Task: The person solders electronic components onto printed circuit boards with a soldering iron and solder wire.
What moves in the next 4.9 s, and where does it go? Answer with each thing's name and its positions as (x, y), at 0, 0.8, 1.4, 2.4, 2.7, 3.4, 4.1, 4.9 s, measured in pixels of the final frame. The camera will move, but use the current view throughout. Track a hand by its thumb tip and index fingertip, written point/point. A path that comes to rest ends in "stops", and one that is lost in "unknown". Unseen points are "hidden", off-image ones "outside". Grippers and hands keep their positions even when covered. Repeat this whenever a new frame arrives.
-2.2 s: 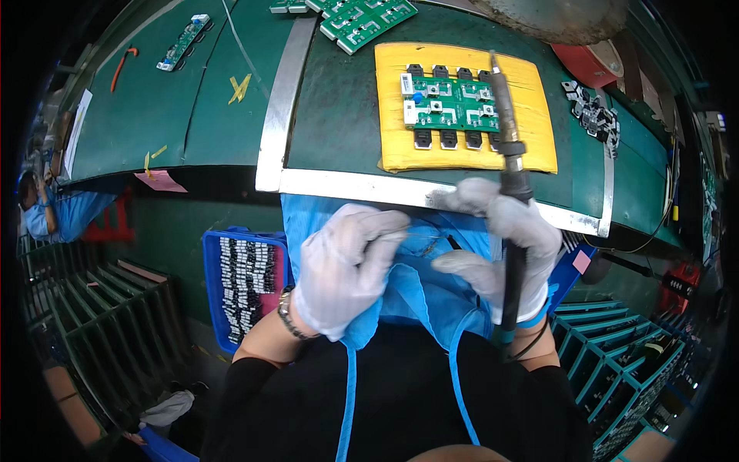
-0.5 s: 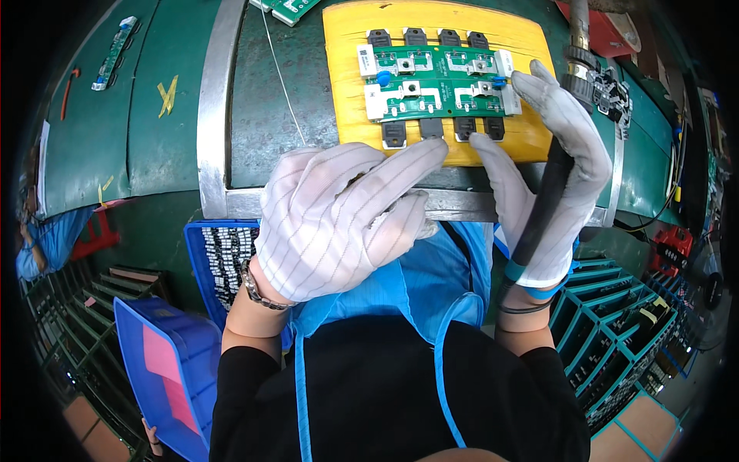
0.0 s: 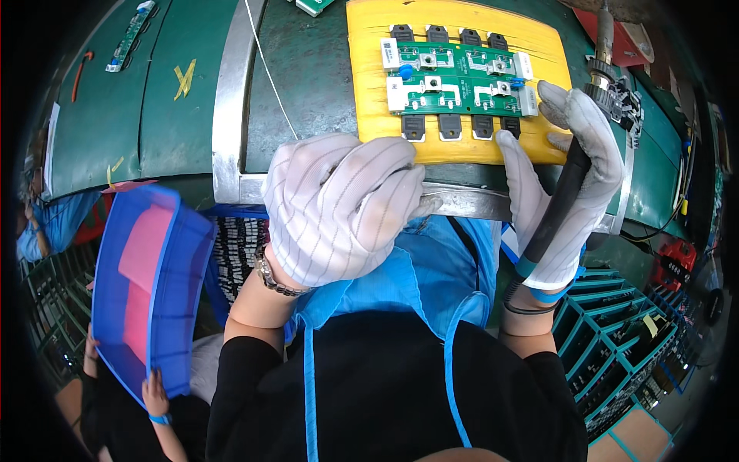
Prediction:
soldering iron with black handle: (582, 144) (578, 140) (564, 130) (601, 213) (608, 181) (548, 186) (546, 188) (546, 192)
thin silver solder wire: (296, 137) (305, 136) (314, 136) (219, 154) (260, 255) (321, 242) (338, 238) (352, 220)
left hand: (416, 196)/(413, 176) (415, 196)/(416, 183) (412, 188)/(417, 180) (377, 213)/(358, 194) (251, 259)/(242, 257) (293, 253)/(298, 239) (327, 239)/(319, 229) (347, 221)/(334, 205)
right hand: (509, 130)/(569, 99) (505, 128)/(569, 96) (474, 129)/(558, 79) (567, 209)/(586, 218) (611, 255)/(590, 181) (584, 189)/(573, 159) (558, 195)/(569, 170) (563, 202)/(564, 168)

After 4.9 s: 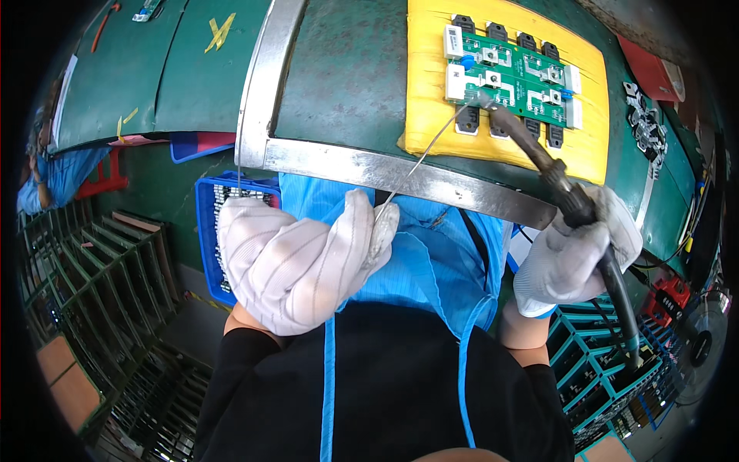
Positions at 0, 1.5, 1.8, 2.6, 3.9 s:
soldering iron with black handle: (575, 206) (585, 206) (596, 212) (597, 219) (589, 207)
thin silver solder wire: (386, 202) (423, 164) (407, 158) (414, 168) (448, 140)
left hand: (377, 204)/(373, 183) (379, 177)/(403, 162) (378, 180)/(388, 154) (386, 183)/(390, 161) (425, 163)/(432, 131)
right hand: (592, 218)/(594, 186) (596, 214)/(602, 196) (614, 223)/(603, 197) (613, 225)/(605, 208) (618, 222)/(611, 194)

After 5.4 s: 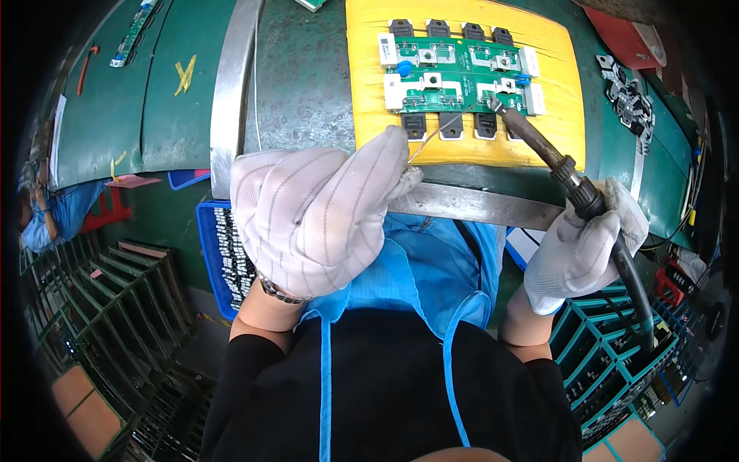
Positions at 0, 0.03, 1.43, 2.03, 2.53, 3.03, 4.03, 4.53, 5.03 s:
soldering iron with black handle: (585, 199) (586, 199) (597, 203) (583, 199) (587, 199) (602, 216) (591, 209) (585, 217) (584, 214)
thin silver solder wire: (411, 159) (412, 161) (410, 172) (443, 150) (457, 138) (410, 152) (466, 142) (493, 132) (480, 117)
left hand: (395, 173)/(392, 142) (394, 173)/(392, 141) (390, 180)/(387, 153) (415, 168)/(432, 138) (420, 160)/(447, 132) (408, 156)/(403, 115) (427, 151)/(457, 129) (431, 146)/(475, 121) (423, 140)/(458, 104)
right hand: (588, 203)/(600, 189) (589, 203)/(599, 189) (617, 205)/(613, 190) (586, 201)/(598, 188) (589, 199)/(599, 189) (612, 205)/(608, 199) (593, 209)/(606, 207) (595, 228)/(607, 221) (588, 224)/(600, 212)

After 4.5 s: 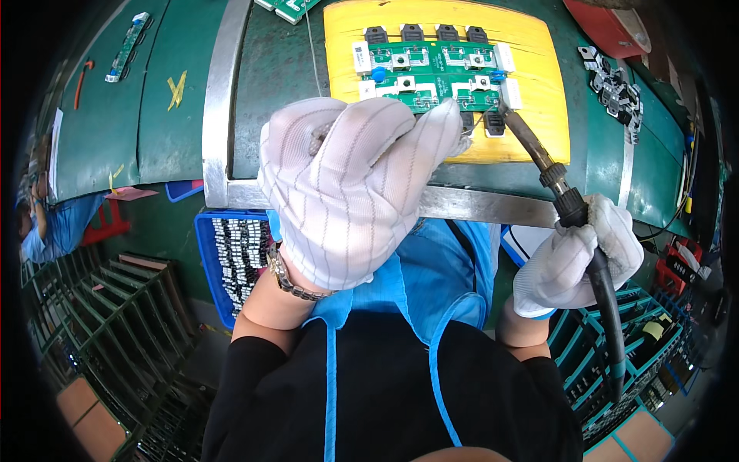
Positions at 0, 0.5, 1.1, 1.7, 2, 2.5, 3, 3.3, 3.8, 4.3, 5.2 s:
soldering iron with black handle: (570, 209) (569, 206) (571, 218) (553, 209) (559, 200) (581, 215) (579, 216) (573, 204) (662, 205) (692, 190) (680, 142)
thin silver solder wire: (471, 131) (457, 116) (475, 108) (480, 105) (457, 99) (463, 104) (425, 108) (427, 122) (314, 69) (173, 60) (173, 60)
left hand: (412, 148)/(451, 120) (403, 143)/(434, 105) (398, 131)/(449, 99) (408, 120)/(450, 90) (406, 109)/(434, 82) (403, 115)/(439, 88) (366, 139)/(398, 100) (375, 134)/(404, 102) (362, 143)/(396, 107) (203, 168)/(199, 152) (397, 112)/(399, 5)
right hand: (580, 219)/(594, 211) (573, 215)/(586, 203) (561, 237)/(582, 221) (542, 226)/(556, 208) (558, 219)/(575, 203) (583, 232)/(603, 211) (577, 223)/(588, 213) (565, 206)/(598, 205) (660, 205)/(668, 194) (702, 143)/(703, 133) (669, 129)/(660, 104)

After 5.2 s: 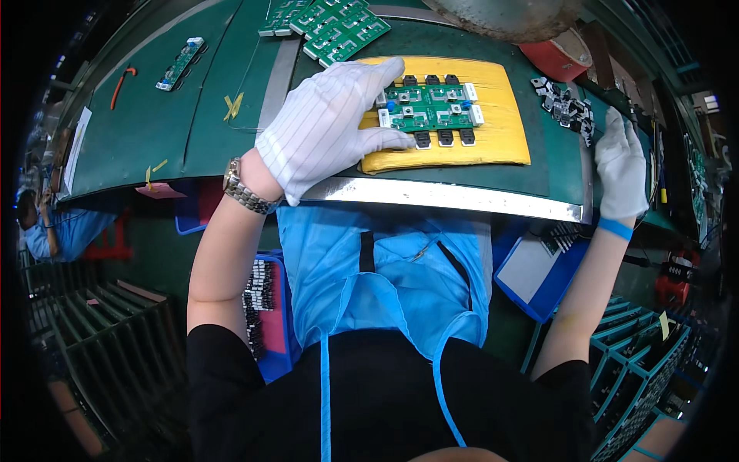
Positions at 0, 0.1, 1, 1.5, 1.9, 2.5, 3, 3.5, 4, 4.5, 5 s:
green circuit board with eight black transistors: (430, 107) (422, 105) (161, 54) (177, 64) stops
green circuit board without transistors: (350, 39) (350, 39) (350, 39) (350, 39) (348, 38) (372, 97) (301, 68) (396, 116) (430, 114) (427, 116) (423, 118)
yellow taped pad: (441, 112) (441, 112) (441, 112) (441, 112) (441, 112) (430, 118) (468, 63) (456, 18) stops
pile of small black transistors: (565, 107) (565, 107) (565, 107) (565, 107) (565, 107) (565, 107) (565, 107) (565, 107) (551, 100) (549, 112) (547, 106)
left hand: (397, 139)/(398, 62) (386, 139)/(383, 68) (156, 73)/(140, 77) (194, 54)/(171, 40) (332, 75)/(317, 33) (337, 129)/(328, 88) (247, 116)/(262, 91) (397, 165)/(384, 126) (440, 150)/(438, 116) (481, 131)/(480, 108) (391, 51)/(395, 42)
right hand: (628, 129)/(616, 110) (608, 129)/(586, 109) (558, 132)/(548, 117) (558, 133)/(547, 121) (551, 138)/(543, 123) (469, 134)/(509, 72) (548, 75)/(547, 63) (556, 55)/(559, 40) (561, 118)/(560, 96) (581, 104)/(575, 88) (586, 142)/(581, 120)

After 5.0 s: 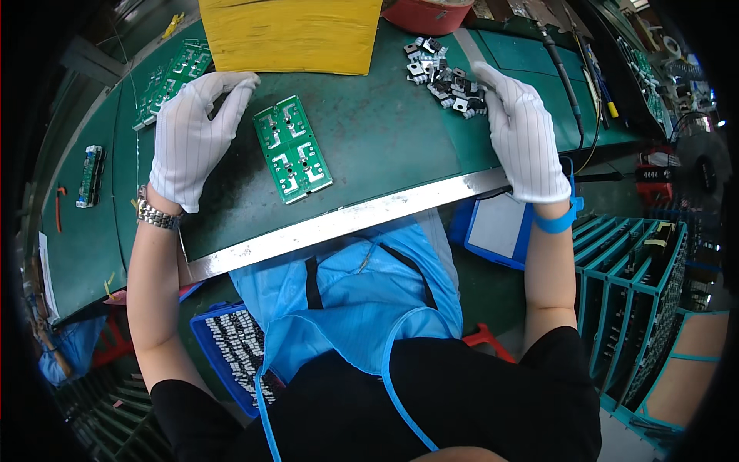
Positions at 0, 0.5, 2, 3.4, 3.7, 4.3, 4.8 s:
left hand: (244, 92)/(248, 79) (241, 89)/(255, 78) (278, 101)/(278, 73) (252, 133)/(254, 114) (260, 140)/(268, 98) (257, 135)/(256, 112) (258, 139)/(259, 114)
right hand: (496, 91)/(482, 69) (476, 113)/(468, 79) (349, 84)/(325, 46) (367, 128)/(337, 105) (346, 97)/(327, 89) (369, 101)/(332, 88) (390, 68)/(366, 55)

